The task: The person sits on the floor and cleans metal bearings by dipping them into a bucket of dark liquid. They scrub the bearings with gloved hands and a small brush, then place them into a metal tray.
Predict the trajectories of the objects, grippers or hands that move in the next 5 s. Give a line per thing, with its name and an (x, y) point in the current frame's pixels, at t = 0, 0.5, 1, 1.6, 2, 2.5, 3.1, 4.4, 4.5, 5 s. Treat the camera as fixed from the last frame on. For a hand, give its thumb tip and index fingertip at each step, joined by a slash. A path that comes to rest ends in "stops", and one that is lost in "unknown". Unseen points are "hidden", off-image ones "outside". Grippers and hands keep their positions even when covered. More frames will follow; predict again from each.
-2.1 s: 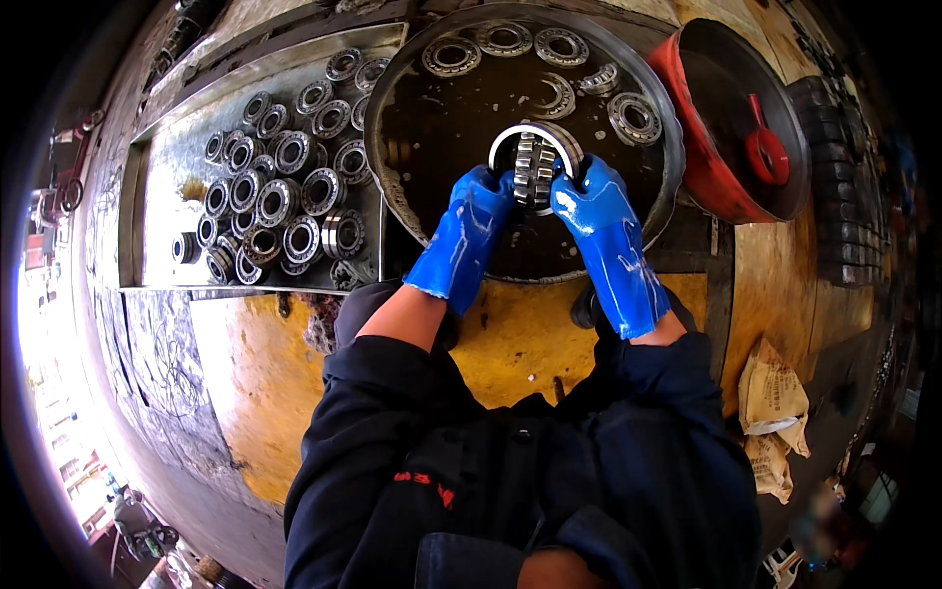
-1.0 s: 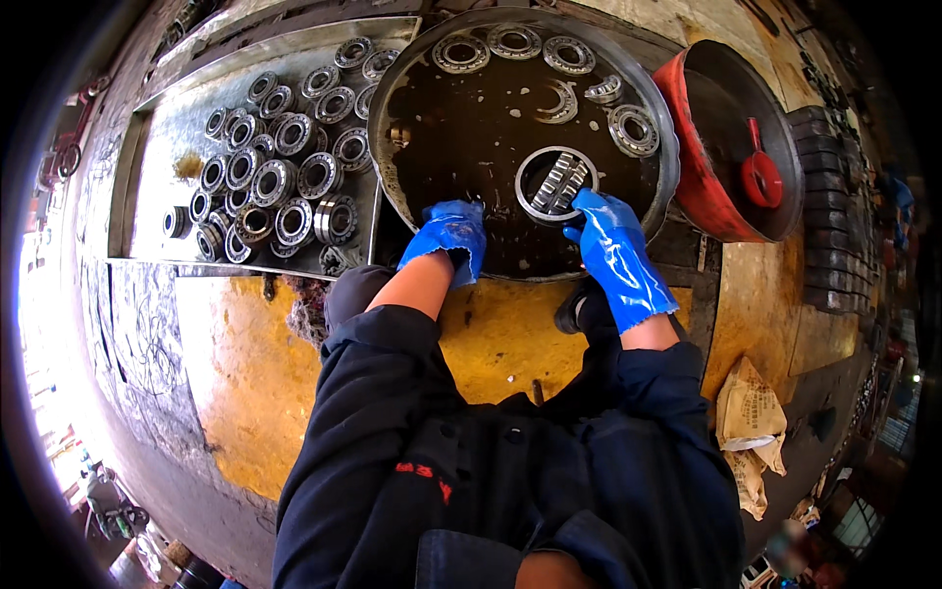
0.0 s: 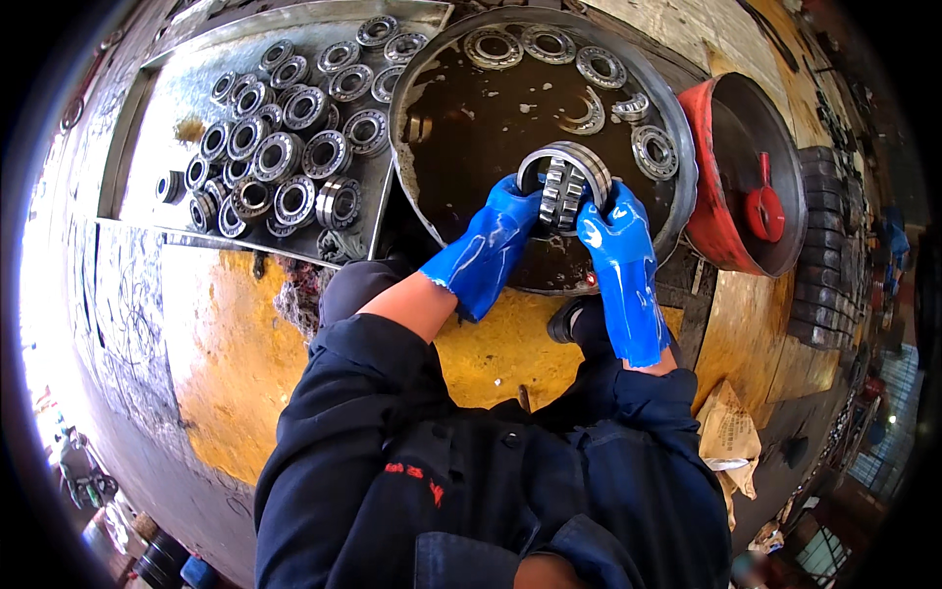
steel spherical roller bearing: (565, 186) (564, 207) (564, 205) (549, 220) (558, 224) hidden hidden hidden hidden (582, 194)
left hand: (551, 185)/(549, 179) (534, 187)/(529, 163) (512, 168)/(506, 154) (501, 208)/(499, 187) (527, 167)/(513, 147) (530, 137)/(516, 136) (534, 140)/(520, 131) (535, 148)/(520, 137) (529, 149)/(516, 137) (540, 187)/(529, 180)
right hand: (586, 202)/(587, 183) (582, 217)/(579, 208) (586, 214)/(579, 213) (551, 230)/(561, 227) (555, 239)/(553, 231) (560, 241)/(569, 233) (565, 237)/(571, 231) (547, 239)/(556, 232) (547, 235)/(559, 229) (601, 202)/(601, 197)

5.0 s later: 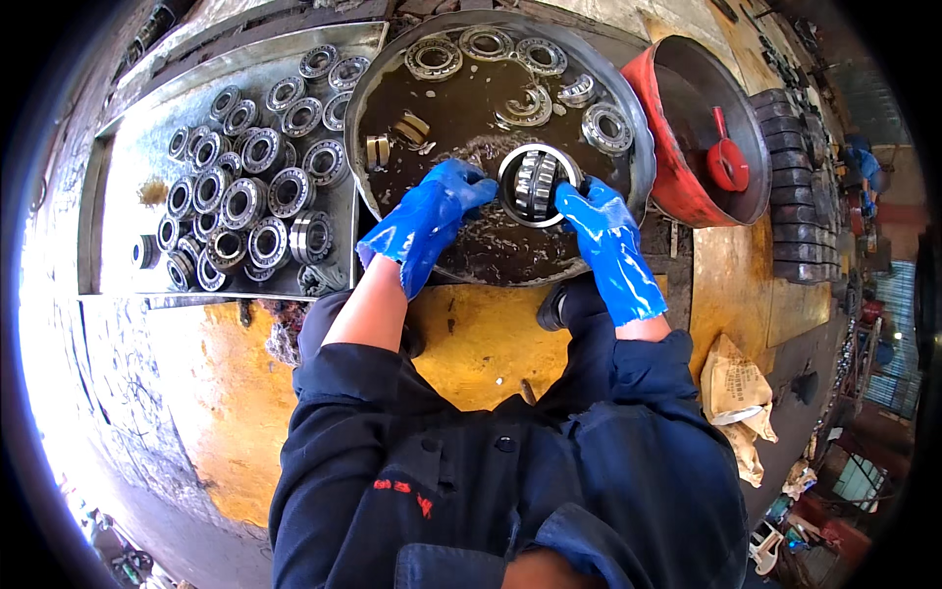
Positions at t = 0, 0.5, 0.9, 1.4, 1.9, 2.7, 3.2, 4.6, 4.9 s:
steel spherical roller bearing: (539, 186) (540, 179) (539, 176) (541, 175) (534, 180) (483, 152) (466, 151) (466, 188) (470, 192)
small brush with red-tipped handle: hidden (547, 264) (547, 264) (547, 264) (547, 264) (547, 264) (532, 249) (573, 192) (580, 197)
left hand: (497, 187)/(486, 182) (520, 184)/(521, 181) (521, 177)/(520, 185) (523, 169)/(521, 199) (511, 173)/(516, 205) (483, 175)/(484, 173) (466, 180)/(479, 176) (459, 228)/(459, 210) (470, 224)/(474, 211)
right hand: (558, 188)/(558, 184) (566, 181)/(565, 172) (571, 177)/(559, 172) (563, 171)/(554, 181) (561, 173)/(551, 190) (562, 218)/(552, 200) (549, 247)/(544, 241) (539, 191)/(544, 192) (516, 205)/(509, 199)

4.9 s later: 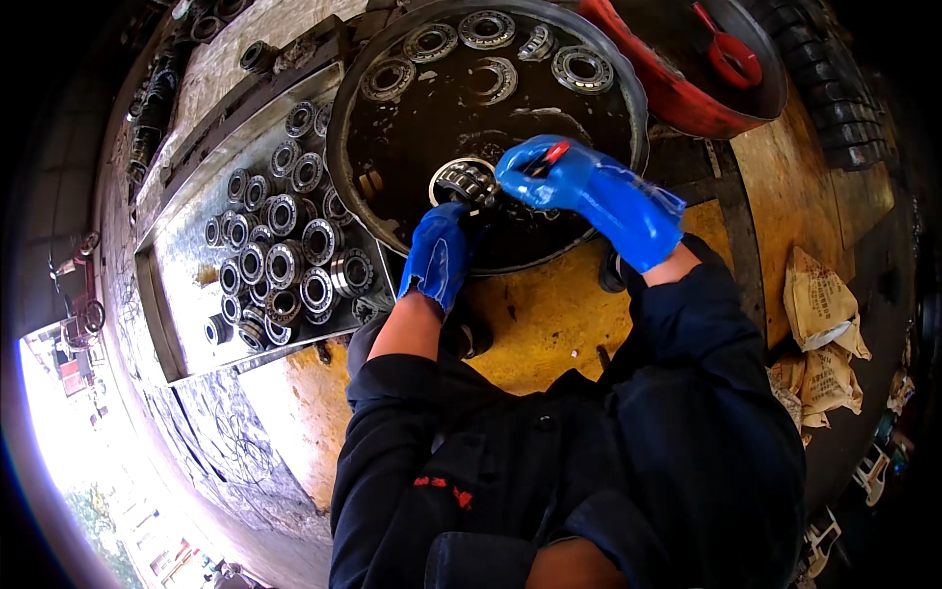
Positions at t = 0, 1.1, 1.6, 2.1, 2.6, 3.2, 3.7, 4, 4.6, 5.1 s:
steel spherical roller bearing: (465, 187) (480, 194) (498, 169) (520, 175) (512, 137) (500, 168) (468, 177) (466, 182) (448, 178) (465, 179)
small brush with red-tipped handle: (542, 161) (537, 131) (572, 135) (563, 127) (565, 99) (523, 122) (521, 109) (504, 145) (541, 133) (521, 148)
left hand: (476, 217)/(478, 203) (467, 207)/(457, 197) (479, 180)/(474, 164) (493, 180)/(504, 170) (494, 179)/(468, 143) (488, 182)/(492, 173) (469, 192)/(462, 189) (471, 206)/(465, 196) (462, 215)/(459, 192) (474, 215)/(474, 195)
right hand: (505, 186)/(499, 181) (516, 131)/(511, 135) (541, 134)/(543, 157) (536, 143)/(517, 142) (538, 109)/(544, 87) (525, 132)/(523, 115) (515, 114)/(515, 121) (496, 148)/(505, 161) (527, 143)/(527, 146) (509, 151)/(501, 143)

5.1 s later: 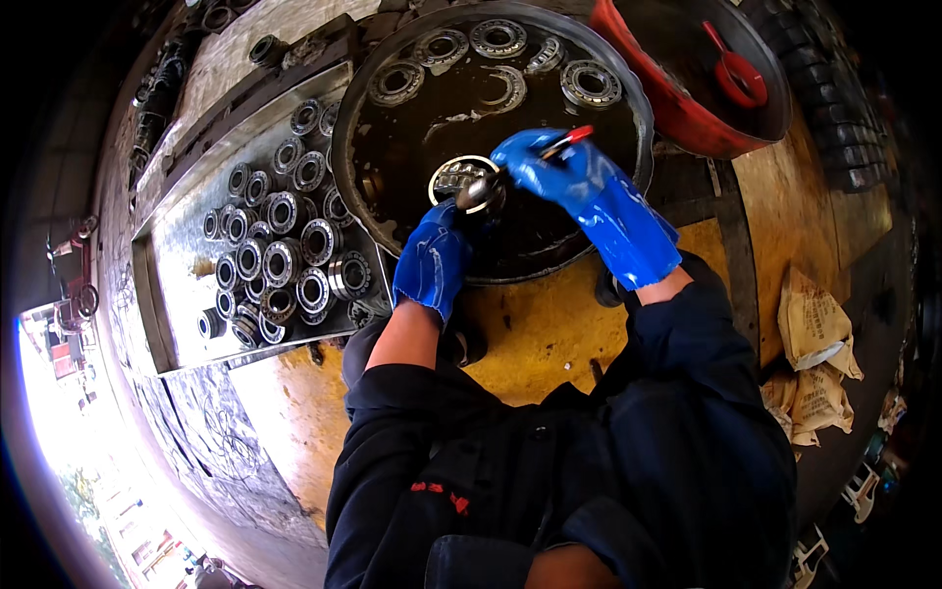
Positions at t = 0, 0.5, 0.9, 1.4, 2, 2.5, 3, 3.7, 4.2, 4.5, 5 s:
steel spherical roller bearing: (467, 188) (464, 195) (479, 199) (469, 187) (487, 174) (503, 189) (502, 193) (505, 196) (511, 175) (505, 174) (500, 173)
small brush with red-tipped handle: (527, 162) (563, 143) (536, 132) (560, 143) hidden hidden hidden hidden hidden hidden hidden
left hand: (474, 226)/(474, 205) (467, 222)/(463, 207) (479, 208)/(478, 205) (463, 208)/(465, 192) (478, 198)/(469, 175) (494, 203)/(480, 187) (480, 216)/(480, 183) (494, 194)/(486, 179) (511, 181)/(506, 196) (510, 190)/(510, 188) (508, 192)/(496, 183)
right hand: (513, 164)/(506, 155) (539, 149)/(540, 154) (513, 142)/(507, 143) (548, 154)/(558, 152) (519, 161)/(515, 161) (530, 166)/(526, 150) (522, 170)/(516, 155) (526, 175)/(531, 179) (518, 183)/(540, 174) (517, 195)/(536, 175) (520, 193)/(534, 174)

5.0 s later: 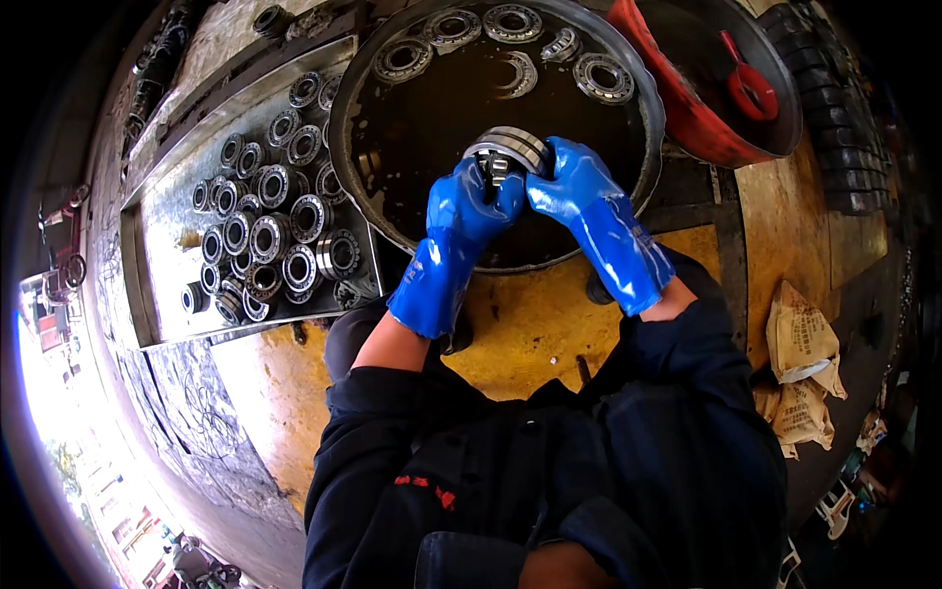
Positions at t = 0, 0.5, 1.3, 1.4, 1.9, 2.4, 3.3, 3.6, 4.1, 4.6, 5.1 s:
steel spherical roller bearing: (506, 158) (508, 154) (532, 198) hidden hidden hidden hidden hidden hidden hidden hidden
left hand: (513, 178)/(501, 167) (515, 180)/(505, 166) (484, 164)/(468, 161) (487, 160)/(469, 153) (477, 138)/(455, 131) (455, 140)/(434, 131) (468, 143)/(446, 131) (471, 144)/(449, 132) (475, 145)/(451, 133) (481, 145)/(455, 132) (484, 146)/(458, 137)
right hand: (525, 181)/(541, 162) (531, 173)/(539, 150) (527, 209)/(538, 197) (531, 215)/(539, 200) (547, 209)/(552, 199) (546, 205)/(552, 192) (558, 203)/(560, 196) (560, 203)/(557, 194) (554, 205)/(559, 189) (563, 201)/(559, 190) (559, 192)/(562, 189)

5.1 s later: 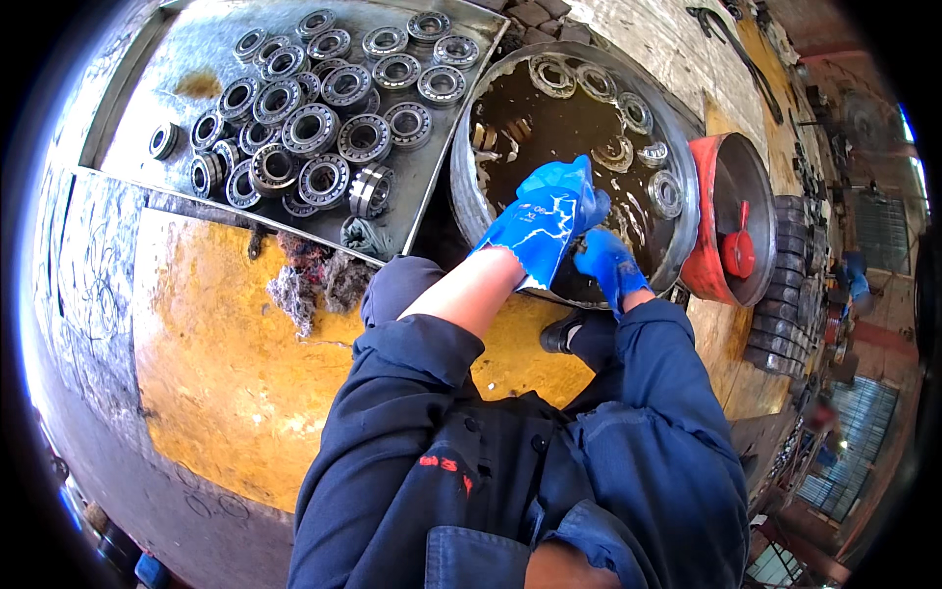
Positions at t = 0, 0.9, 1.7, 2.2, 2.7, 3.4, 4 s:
steel spherical roller bearing: hidden hidden hidden (612, 220) (626, 214) (617, 208) (595, 231)
left hand: (602, 196)/(575, 173) (590, 193)/(568, 168) (577, 171)/(565, 165) (565, 190)/(554, 169) (563, 222)/(560, 207) (570, 209)/(561, 197) (593, 225)/(593, 218)
right hand: (578, 251)/(580, 249) (569, 250)/(574, 244) (561, 251)/(565, 250) (633, 232)/(631, 232) (648, 231)/(634, 227) (637, 222)/(622, 219) (623, 235)/(609, 234)

